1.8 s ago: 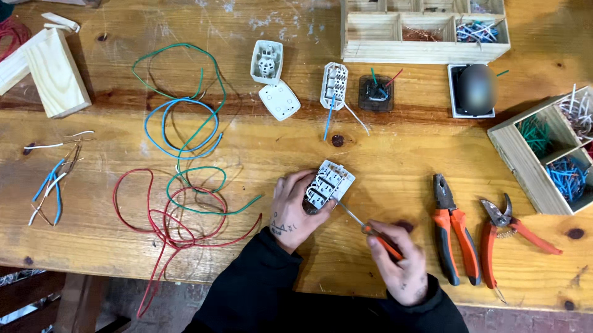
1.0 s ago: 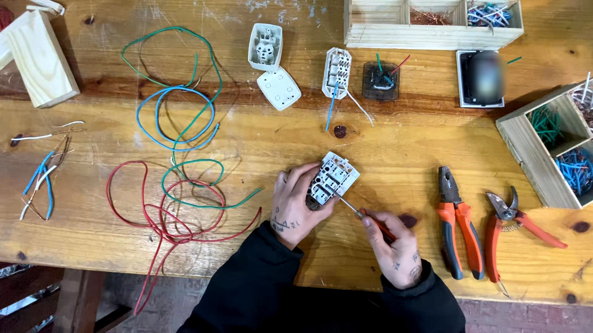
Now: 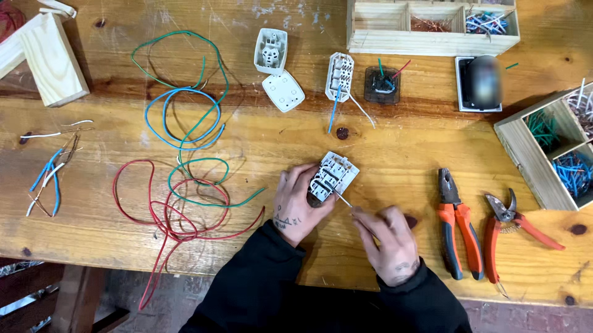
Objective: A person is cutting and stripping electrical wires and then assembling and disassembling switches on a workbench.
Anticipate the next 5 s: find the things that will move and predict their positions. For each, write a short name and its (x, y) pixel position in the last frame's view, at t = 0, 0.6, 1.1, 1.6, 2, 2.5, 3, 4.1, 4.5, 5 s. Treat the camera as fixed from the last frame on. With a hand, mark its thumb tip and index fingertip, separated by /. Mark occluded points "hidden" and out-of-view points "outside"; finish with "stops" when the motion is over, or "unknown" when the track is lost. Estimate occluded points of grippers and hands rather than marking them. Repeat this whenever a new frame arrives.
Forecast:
orange-handled screwdriver: (359, 214) (362, 212) (362, 208) (365, 206) (364, 207) (366, 205) (366, 202) (366, 198) (369, 200) (378, 210)
left hand: (331, 194)/(319, 168) (332, 191)/(317, 166) (334, 191)/(317, 168) (335, 190)/(317, 169) (335, 191)/(316, 170) (335, 191)/(317, 169) (337, 191)/(316, 170) (337, 190)/(317, 168) (340, 195)/(319, 165) (342, 200)/(319, 169)
right hand: (357, 221)/(356, 210) (365, 224)/(365, 207) (393, 222)/(378, 205) (371, 224)/(386, 196) (376, 224)/(375, 212) (392, 212)/(390, 209) (380, 216)/(384, 207) (386, 216)/(380, 208) (384, 214)/(383, 209) (409, 219)/(405, 213)

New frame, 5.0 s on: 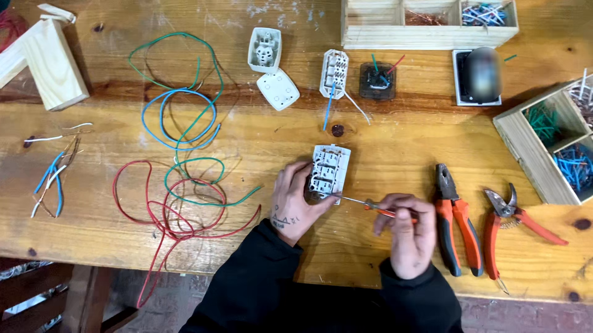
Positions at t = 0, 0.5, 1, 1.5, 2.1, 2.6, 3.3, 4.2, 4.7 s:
right hand: (403, 214)/(399, 208) (398, 208)/(389, 203) (401, 205)/(391, 201) (386, 207)/(391, 198) (395, 212)/(391, 199) (386, 210)/(393, 199) (385, 211)/(392, 202) (387, 214)/(390, 203) (391, 213)/(396, 200)

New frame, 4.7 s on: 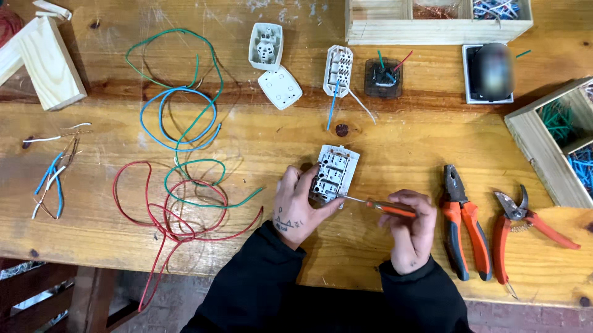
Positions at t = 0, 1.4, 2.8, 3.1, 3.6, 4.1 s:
white triple switch module: (335, 174) (339, 172) (342, 186) stops
orange-handled screwdriver: (374, 205) (406, 170) (391, 170) stops
left hand: (341, 199)/(318, 164) (336, 195)/(322, 165) (335, 208)/(332, 175) stops
right hand: (398, 215)/(403, 202) (402, 201)/(400, 189) (353, 180)/(351, 176) (356, 176)/(354, 173) (353, 175)/(350, 172) (358, 172)/(359, 169)

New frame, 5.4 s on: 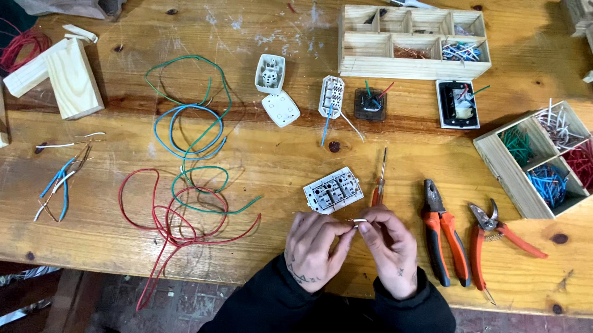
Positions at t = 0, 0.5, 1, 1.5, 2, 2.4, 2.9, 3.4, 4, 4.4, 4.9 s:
short white jumper wire: (358, 221) (368, 253) (350, 241) (346, 257) (340, 243) (341, 243) (341, 239) (347, 241) (342, 251) (343, 252) (342, 247)
left hand: (353, 230)/(347, 231) (358, 253)/(354, 259) (340, 239)/(339, 243) (343, 262)/(335, 270) (329, 252)/(325, 259) (332, 244)/(326, 249) (332, 243)/(329, 244) (335, 248)/(332, 249) (334, 252)/(341, 239) (337, 252)/(331, 255) (329, 254)/(327, 255)
right hand: (365, 228)/(363, 222) (371, 249)/(367, 241) (357, 243)/(358, 234) (357, 263)/(350, 254) (348, 248)/(346, 237) (353, 252)/(350, 256) (346, 241)/(344, 232) (351, 248)/(348, 241) (347, 255)/(345, 257) (345, 258)/(344, 251) (347, 259)/(345, 246)

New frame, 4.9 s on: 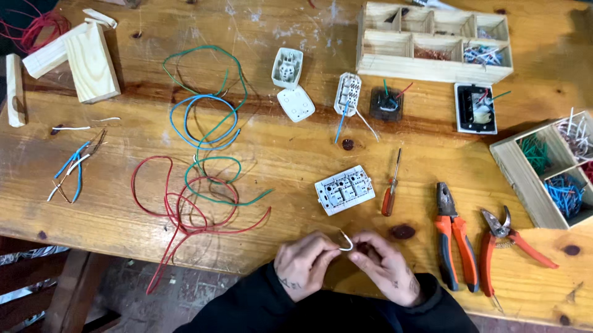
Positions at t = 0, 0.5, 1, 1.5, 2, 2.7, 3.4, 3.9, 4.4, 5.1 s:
short white jumper wire: (349, 244) (353, 252) (377, 249) (584, 158) (354, 196) (365, 182) (375, 249) (372, 276) (364, 267) (39, 170)
short white jumper wire: hidden hidden hidden hidden hidden (325, 189) (354, 253) (355, 270) (356, 271) (42, 173)
left hand: (336, 250)/(334, 251) (341, 250)/(336, 253) (350, 262)/(349, 238) (327, 242)/(317, 237) (340, 218)/(319, 183) (344, 210)/(321, 173) (352, 261)/(345, 265) (357, 269)/(353, 272) (355, 272)/(347, 270) (45, 183)/(45, 190)
right hand: (353, 256)/(351, 244) (368, 249)/(359, 242) (384, 251)/(379, 244) (592, 151)/outside (353, 196)/(353, 186) (354, 186)/(363, 186) (365, 251)/(377, 260) (364, 274)/(375, 281) (363, 281)/(369, 278) (374, 260)/(371, 250)

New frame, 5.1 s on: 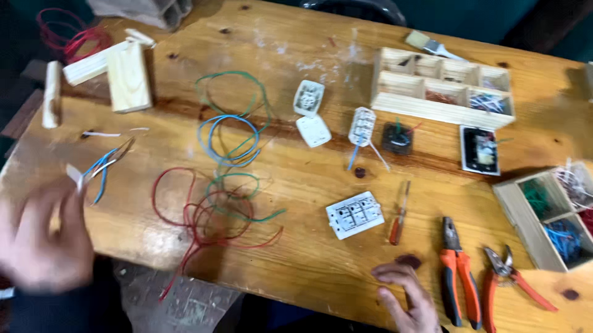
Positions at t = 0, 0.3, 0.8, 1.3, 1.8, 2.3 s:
short white jumper wire: (75, 174) (121, 171) stops
short white jumper wire: (77, 178) (119, 173) stops
coiled blue wire: (229, 141) (229, 141) (229, 141) (194, 137) (164, 82) (344, 302)
left hand: (79, 187)/(77, 194) (102, 186)/(105, 175) (198, 170)/(218, 157) (173, 124)/(184, 117) (115, 61)/(116, 58) (318, 291)/(332, 281)
right hand: (381, 289)/(378, 279) (381, 287)/(375, 281) (374, 288)/(371, 284) (376, 286)/(370, 283) (378, 288)/(375, 284) (353, 321)/(335, 313)

